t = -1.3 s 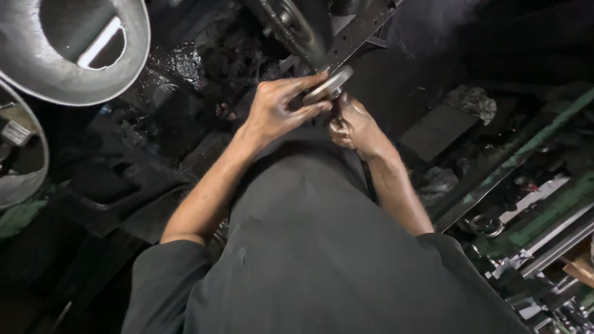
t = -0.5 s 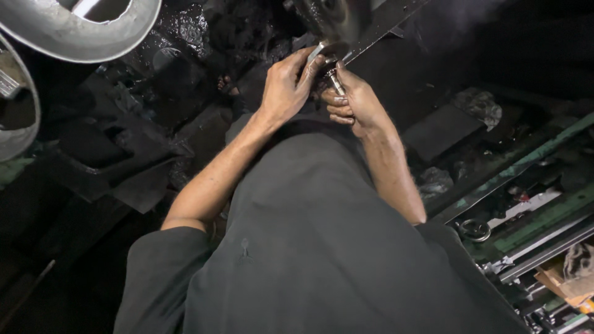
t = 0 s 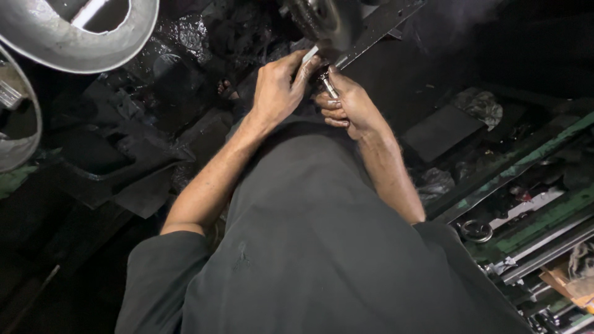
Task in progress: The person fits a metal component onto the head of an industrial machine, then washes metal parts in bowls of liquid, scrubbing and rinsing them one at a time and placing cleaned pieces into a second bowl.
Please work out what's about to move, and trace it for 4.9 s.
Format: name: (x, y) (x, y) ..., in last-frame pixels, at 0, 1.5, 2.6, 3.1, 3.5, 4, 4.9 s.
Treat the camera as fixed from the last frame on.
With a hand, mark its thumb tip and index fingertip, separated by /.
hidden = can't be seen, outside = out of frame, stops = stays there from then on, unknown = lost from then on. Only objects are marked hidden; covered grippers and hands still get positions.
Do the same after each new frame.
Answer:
metal shaft with round flange: (322, 69) (315, 72) (332, 90) (322, 62) (333, 70) (316, 67) (328, 84)
left hand: (315, 60)/(312, 51) (302, 78)/(304, 69) (311, 108)/(318, 74) (311, 60)/(310, 50) (326, 68)/(323, 57) (301, 69)/(302, 53) (313, 63)/(329, 68)
right hand: (336, 66)/(331, 93) (333, 71)/(330, 95) (345, 87)/(334, 110) (336, 61)/(339, 91) (344, 73)/(322, 99) (327, 63)/(335, 96) (356, 87)/(354, 79)

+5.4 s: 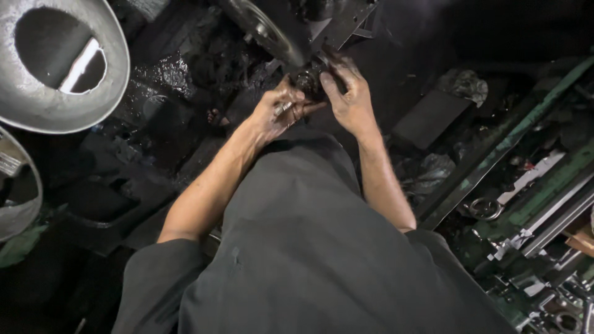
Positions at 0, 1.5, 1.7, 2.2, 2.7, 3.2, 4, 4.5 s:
metal shaft with round flange: (309, 81) (320, 72) (317, 63) (301, 66) (321, 61) (317, 59) (310, 71) (318, 59)
left hand: (294, 97)/(309, 68) (311, 83)/(324, 78) (308, 73)/(319, 70) (294, 73)/(311, 78) (305, 75)/(330, 70) (297, 70)/(333, 55) (306, 85)/(311, 74) (299, 70)/(326, 66)
right hand: (323, 76)/(323, 60) (336, 71)/(333, 64) (337, 64)/(333, 58) (315, 56)/(312, 57) (336, 67)/(335, 51) (330, 58)/(334, 45) (325, 77)/(326, 63) (334, 66)/(340, 49)

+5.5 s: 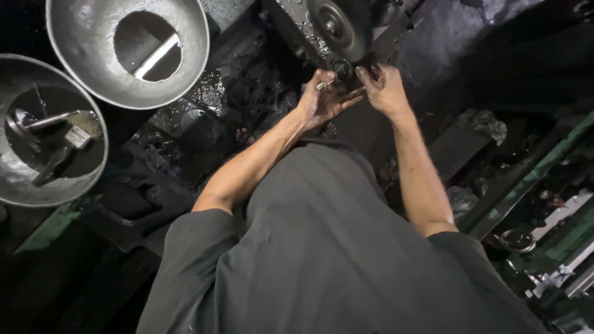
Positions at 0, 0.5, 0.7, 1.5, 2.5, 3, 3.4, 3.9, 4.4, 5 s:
metal shaft with round flange: (344, 71) (351, 98) (366, 85) (340, 83) (347, 76) (361, 93) (357, 85) (338, 80) (370, 86) (346, 80)
left hand: (330, 69)/(356, 70) (346, 107)/(352, 92) (354, 92)/(368, 85) (333, 84)/(346, 82) (326, 74)/(351, 71) (344, 98)/(353, 95) (332, 82)/(363, 83) (323, 79)/(348, 82) (359, 96)/(370, 90) (339, 85)/(353, 85)
right hand: (356, 67)/(361, 73) (368, 97)/(369, 81) (377, 94)/(382, 75) (349, 80)/(348, 65) (364, 85)/(360, 68) (367, 111)/(370, 88) (366, 104)/(365, 81) (352, 88)/(353, 72) (391, 91)/(384, 90) (365, 74)/(361, 69)

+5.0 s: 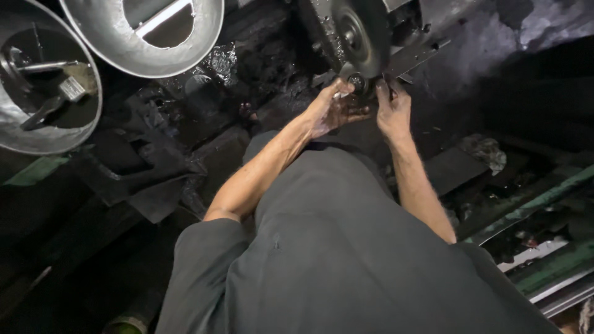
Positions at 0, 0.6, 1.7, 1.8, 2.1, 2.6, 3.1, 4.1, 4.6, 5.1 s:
metal shaft with round flange: (359, 83) (371, 98) (356, 74) (352, 75) (361, 99) (371, 89) (369, 79) (382, 91) (370, 79) (359, 97)
left hand: (350, 88)/(365, 90) (352, 104)/(369, 101) (342, 72)/(361, 71) (331, 65)/(349, 72) (354, 106)/(359, 92) (346, 90)/(374, 87) (349, 80)/(369, 79) (368, 103)/(386, 76) (362, 79)/(369, 81) (348, 100)/(362, 103)
right hand: (379, 83)/(377, 75) (379, 117)/(390, 92) (366, 76)/(371, 56) (362, 77)/(368, 56) (369, 113)/(377, 92) (383, 105)/(392, 80) (383, 87)/(382, 76) (398, 101)/(402, 84) (385, 81)/(386, 70) (371, 106)/(375, 89)

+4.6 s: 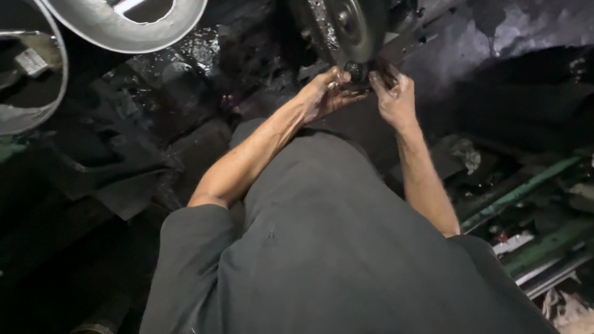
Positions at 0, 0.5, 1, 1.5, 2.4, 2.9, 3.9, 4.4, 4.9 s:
metal shaft with round flange: (357, 72) (346, 90) (366, 87) (365, 78) (366, 90) (359, 77) (371, 85) (346, 79) (364, 85)
left hand: (349, 72)/(357, 74) (336, 93)/(349, 96) (337, 88)/(369, 86) (347, 80)/(376, 80) (345, 92)/(367, 96) (339, 76)/(373, 78) (358, 99)/(370, 83) (335, 83)/(349, 84) (348, 96)/(366, 75)
right hand: (372, 75)/(373, 64) (358, 99)/(362, 83) (367, 103)/(382, 76) (373, 91)/(376, 69) (378, 100)/(378, 88) (372, 80)/(372, 80) (387, 92)/(384, 84) (365, 74)/(361, 71) (381, 98)/(387, 79)

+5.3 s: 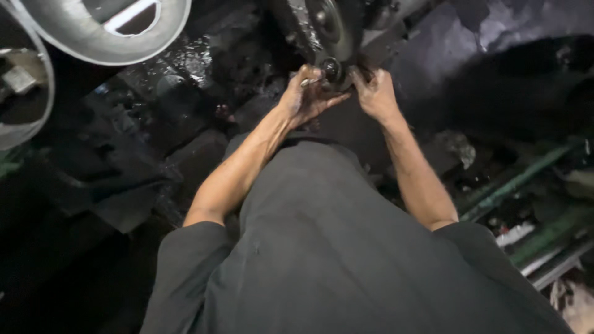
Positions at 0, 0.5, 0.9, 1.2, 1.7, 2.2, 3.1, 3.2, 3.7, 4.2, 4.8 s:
metal shaft with round flange: (332, 71) (336, 91) (346, 80) (358, 69) (359, 64) (349, 89) (353, 71) (350, 80) (354, 72) (359, 62) (344, 87)
left hand: (317, 73)/(340, 69) (328, 91)/(327, 77) (339, 96)/(349, 80) (346, 81)/(358, 73) (345, 72)/(346, 72) (337, 111)/(332, 76) (337, 70)/(344, 66) (337, 87)/(344, 66) (338, 83)/(352, 69) (342, 64)/(355, 63) (333, 98)/(336, 85)
right hand: (352, 72)/(353, 63) (356, 91)/(351, 81) (368, 71)/(365, 64) (381, 59)/(380, 44) (381, 50)/(377, 36) (366, 93)/(367, 91) (367, 68)/(368, 62) (365, 80)/(369, 67) (371, 66)/(371, 53) (378, 54)/(377, 40) (361, 87)/(361, 82)

